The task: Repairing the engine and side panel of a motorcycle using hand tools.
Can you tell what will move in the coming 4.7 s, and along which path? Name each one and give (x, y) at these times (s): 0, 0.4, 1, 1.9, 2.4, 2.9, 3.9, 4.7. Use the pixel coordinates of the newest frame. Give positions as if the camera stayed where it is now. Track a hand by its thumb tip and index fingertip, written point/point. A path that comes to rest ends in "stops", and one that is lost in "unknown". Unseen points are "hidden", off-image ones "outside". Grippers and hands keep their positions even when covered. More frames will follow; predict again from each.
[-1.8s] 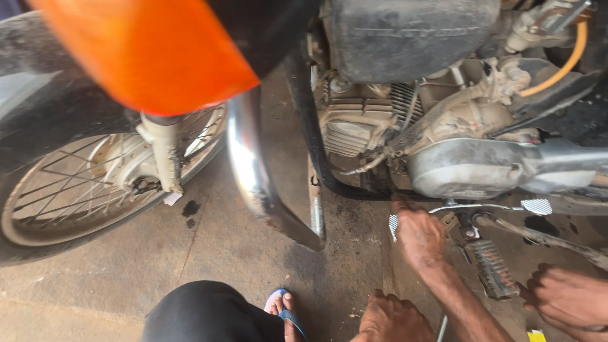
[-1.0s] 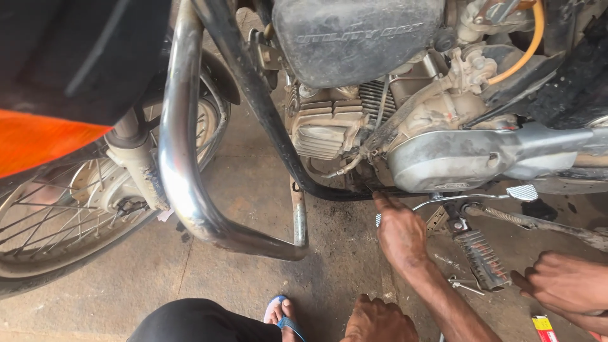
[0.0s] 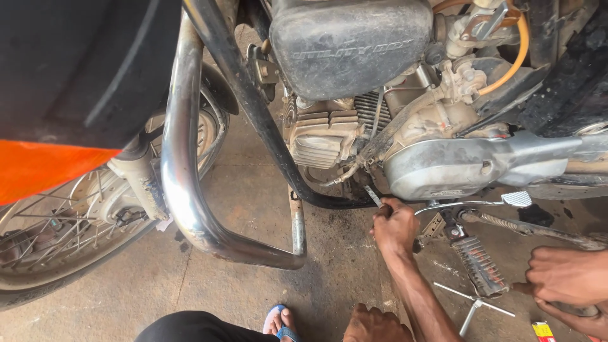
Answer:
short hacksaw blade piece: (373, 197) (368, 195) (372, 195) (376, 194) (362, 191) (371, 213) (401, 295) (401, 295)
T-handle socket wrench: (469, 318) (469, 318) (469, 318) (469, 318) (469, 318) (469, 318) (448, 333) (421, 316)
left hand: outside/(394, 340) outside outside (398, 338)/(392, 335) (390, 338)/(377, 336) (354, 310)/(351, 305) (361, 313)/(354, 297) (359, 310)/(357, 299)
right hand: (382, 208)/(379, 199) (377, 208)/(373, 198) (369, 202)/(370, 194) (387, 209)/(384, 199) (366, 208)/(363, 197) (385, 234)/(380, 221) (450, 316)/(460, 325) (546, 320)/(496, 299)

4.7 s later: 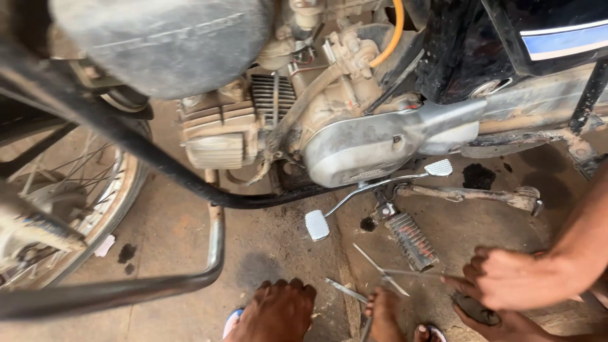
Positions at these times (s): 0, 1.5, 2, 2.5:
T-handle socket wrench: (372, 309) hidden (441, 298) hidden
left hand: (298, 318)/(297, 306) (316, 307)/(315, 293) (328, 306)/(326, 297) (341, 305)/(332, 300)

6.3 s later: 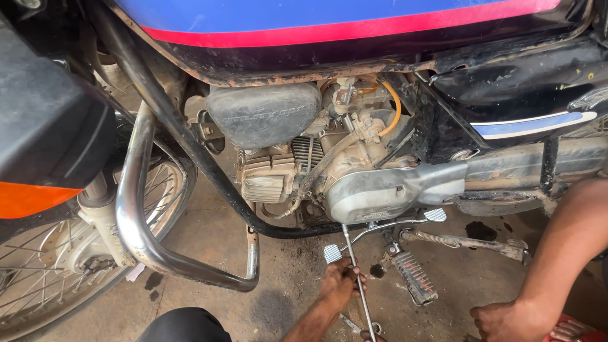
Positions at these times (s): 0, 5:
T-handle socket wrench: (358, 278) (385, 211)
left hand: (352, 274)/(355, 262) (400, 263)/(400, 250)

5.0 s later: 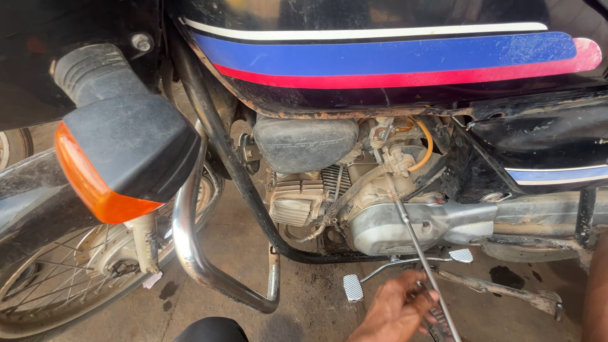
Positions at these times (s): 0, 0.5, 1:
left hand: (432, 299)/(430, 285) (440, 308)/(429, 280) (461, 308)/(448, 302)

